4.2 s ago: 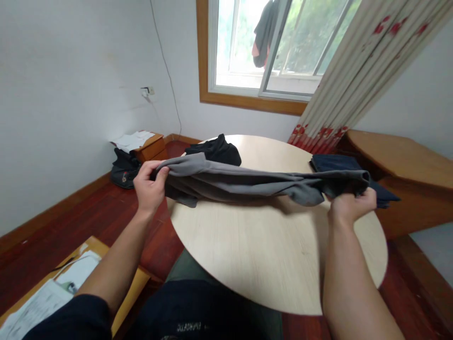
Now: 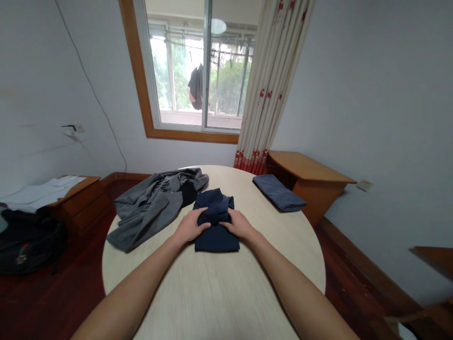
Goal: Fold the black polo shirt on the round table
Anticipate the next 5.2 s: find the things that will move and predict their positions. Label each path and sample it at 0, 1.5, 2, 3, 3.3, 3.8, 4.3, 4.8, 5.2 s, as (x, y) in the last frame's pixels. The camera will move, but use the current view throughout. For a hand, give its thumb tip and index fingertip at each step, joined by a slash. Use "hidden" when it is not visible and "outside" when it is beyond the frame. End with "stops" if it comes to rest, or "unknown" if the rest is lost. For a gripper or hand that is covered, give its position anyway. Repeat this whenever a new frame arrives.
navy polo shirt: (216, 221) (225, 254) (210, 264) (227, 267) (226, 267) (208, 256) (196, 249) (201, 241) (194, 239)
left hand: (210, 224)/(208, 209) (198, 216)/(200, 209) (193, 204)/(183, 187) (211, 228)/(211, 229) (210, 226)/(210, 228) (176, 195)/(176, 197) (194, 204)/(187, 199) (200, 225)/(200, 211) (190, 202)/(191, 199)
right hand: (221, 224)/(217, 211) (216, 236)/(211, 219) (217, 230)/(212, 219) (232, 218)/(235, 220) (232, 222)/(228, 219) (234, 221)/(233, 210) (242, 204)/(243, 206) (272, 192)/(276, 189) (237, 223)/(234, 210)

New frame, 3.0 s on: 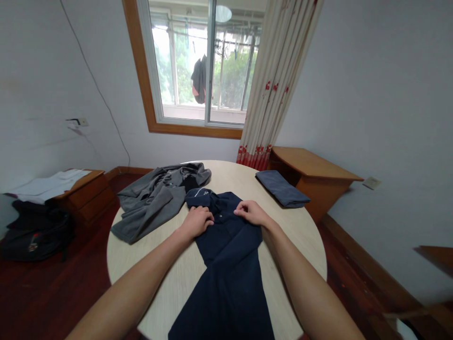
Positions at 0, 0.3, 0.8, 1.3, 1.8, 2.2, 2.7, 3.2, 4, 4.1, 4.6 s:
navy polo shirt: (228, 260) (227, 260) (209, 248) (198, 241) (202, 234) (196, 232) (195, 232) (198, 246) (222, 210) (221, 232) (174, 121)
left hand: (213, 221)/(213, 222) (211, 219)/(211, 222) (178, 187)/(178, 189) (196, 197)/(189, 193) (201, 218)/(201, 205) (191, 195)/(193, 193) (203, 209)/(198, 192) (215, 223)/(219, 220) (207, 208)/(207, 194) (218, 218)/(211, 193) (179, 126)/(156, 101)
right hand: (234, 212)/(236, 215) (233, 216)/(230, 213) (236, 215)/(234, 204) (244, 199)/(245, 201) (275, 187)/(279, 185) (238, 217)/(236, 205) (243, 193)/(243, 200) (228, 234)/(219, 213) unknown

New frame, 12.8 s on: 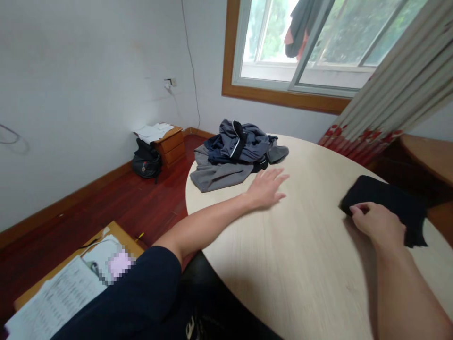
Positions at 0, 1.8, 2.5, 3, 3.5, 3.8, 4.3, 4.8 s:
black polo shirt: (386, 206) (316, 178) (298, 202) (312, 189) (288, 180) (285, 197) (289, 205) (264, 106)
left hand: (283, 193)/(289, 174) (258, 162)/(271, 155) (279, 198)/(282, 168) (259, 170)/(267, 165) (227, 141)/(229, 139) (258, 166)/(255, 144) (267, 206)/(279, 181) (247, 126)/(253, 98)
right hand: (344, 207)/(347, 208) (375, 191)/(372, 198) (312, 207)/(314, 200) (419, 197)/(411, 203) outside (361, 198)/(365, 197) (324, 215)/(323, 206) (295, 111)/(306, 94)

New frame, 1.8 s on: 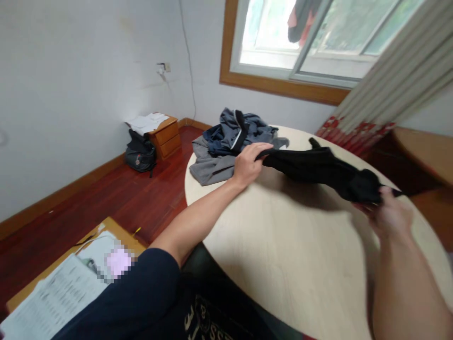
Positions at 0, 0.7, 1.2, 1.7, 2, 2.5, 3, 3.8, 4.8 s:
black polo shirt: (322, 171) (301, 195) (318, 182) (293, 173) (289, 190) (292, 198) (270, 92) (233, 137) (233, 137)
left hand: (262, 154)/(275, 146) (282, 192)/(285, 160) (263, 163)/(271, 157) (229, 132)/(231, 129) (261, 158)/(258, 135) (269, 199)/(282, 174) (250, 115)/(259, 84) (294, 193)/(285, 196) (280, 179)/(273, 186)
right hand: (378, 184)/(374, 190) (313, 200)/(315, 193) (421, 189)/(412, 194) outside (363, 190)/(365, 189) (326, 207)/(325, 199) (301, 99)/(314, 81) (311, 194)/(308, 194) (300, 190)/(302, 197)

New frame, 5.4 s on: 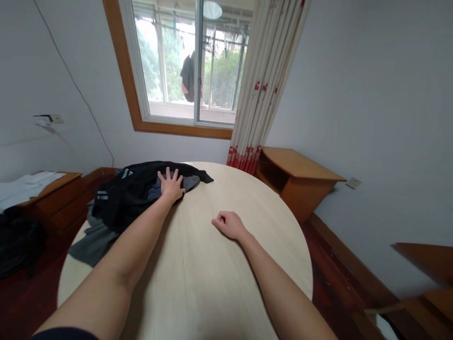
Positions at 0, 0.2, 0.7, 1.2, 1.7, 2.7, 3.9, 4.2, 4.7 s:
blue-gray garment with white stripe: (156, 190) (157, 187) (162, 181) stops
black polo shirt: (131, 194) (131, 194) (131, 194) (131, 194) (131, 194) (140, 187) (217, 202) (198, 210) (207, 221)
left hand: (185, 189)/(183, 178) (182, 186)/(180, 178) (199, 202)/(196, 200) (193, 221)/(191, 227) (191, 221)/(190, 227) (152, 195)/(157, 188) (172, 204)/(173, 204) (148, 210)/(157, 202) (191, 225)/(191, 214)
right hand: (214, 220)/(218, 225) (214, 221)/(218, 224) (214, 220)/(217, 223) (213, 222)/(217, 226) (215, 223)/(218, 227) (212, 220)/(211, 221) (264, 196)/(268, 196) (254, 199)/(259, 195) (230, 232)/(228, 212)

